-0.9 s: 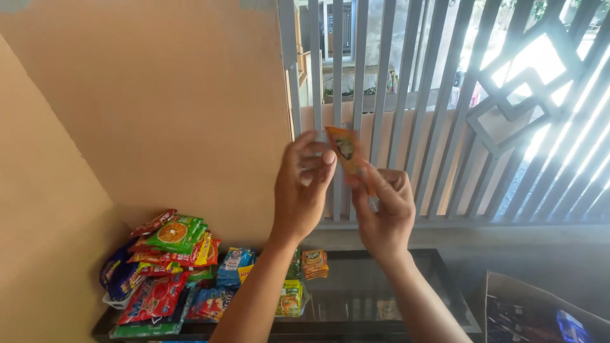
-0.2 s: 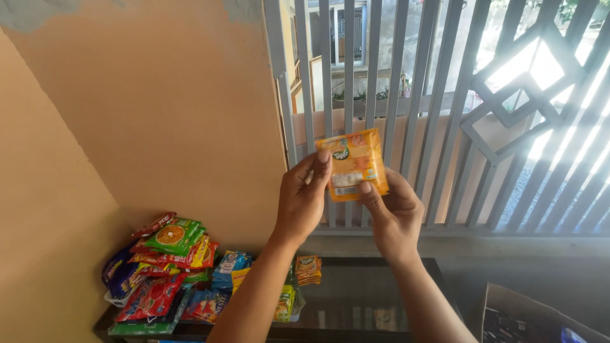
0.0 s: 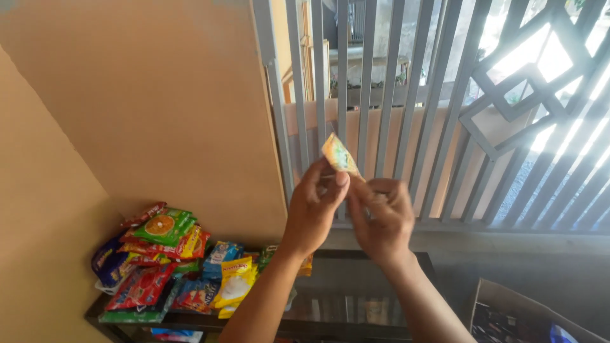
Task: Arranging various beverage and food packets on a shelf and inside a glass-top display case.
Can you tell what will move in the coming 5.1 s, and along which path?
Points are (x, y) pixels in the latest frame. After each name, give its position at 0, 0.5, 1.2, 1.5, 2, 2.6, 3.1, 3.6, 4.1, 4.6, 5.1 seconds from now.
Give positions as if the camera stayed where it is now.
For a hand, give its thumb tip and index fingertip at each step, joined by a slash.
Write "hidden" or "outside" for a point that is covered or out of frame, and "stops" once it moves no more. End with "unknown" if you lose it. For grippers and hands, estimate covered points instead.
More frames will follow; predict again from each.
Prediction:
orange Tang sachet: (341, 158) (354, 240) (307, 255) (300, 243) (301, 243) (300, 237) stops
orange Tang sachet: (376, 312) (376, 312) (376, 312) (376, 312) (376, 312) (376, 312) (376, 312) (372, 306) (366, 322) outside (288, 233)
left hand: (343, 177)/(346, 162) (350, 241)/(355, 245) (301, 257)/(290, 244) (299, 251)/(291, 237) (299, 255)/(294, 242) (322, 265)/(321, 270) (365, 332)/(363, 328) (368, 297)/(360, 286) (363, 323)/(355, 318) (322, 319)/(325, 326) (265, 217)/(267, 213)
right hand: (354, 192)/(359, 177) (370, 242)/(367, 229) (313, 255)/(318, 248) (306, 243)/(311, 237) (304, 243)/(309, 240) (334, 274)/(333, 277) (376, 332)/(377, 325) (389, 299)/(380, 295) (368, 325)/(373, 316) (335, 334)/(334, 332) (292, 242)/(292, 237)

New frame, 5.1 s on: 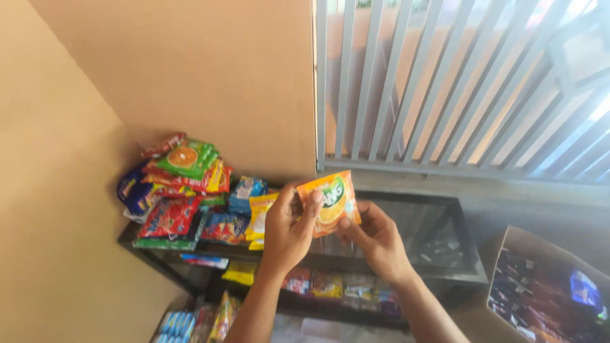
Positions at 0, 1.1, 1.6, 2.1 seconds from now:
orange Tang sachet: (330, 202) (348, 125) (315, 183) (337, 214)
left hand: (319, 194)/(318, 187) (328, 138)/(328, 120) (302, 199)/(315, 188) (336, 227)/(321, 210)
right hand: (345, 221)/(342, 213) (368, 175)/(366, 141) (326, 221)/(330, 189) (349, 221)/(354, 211)

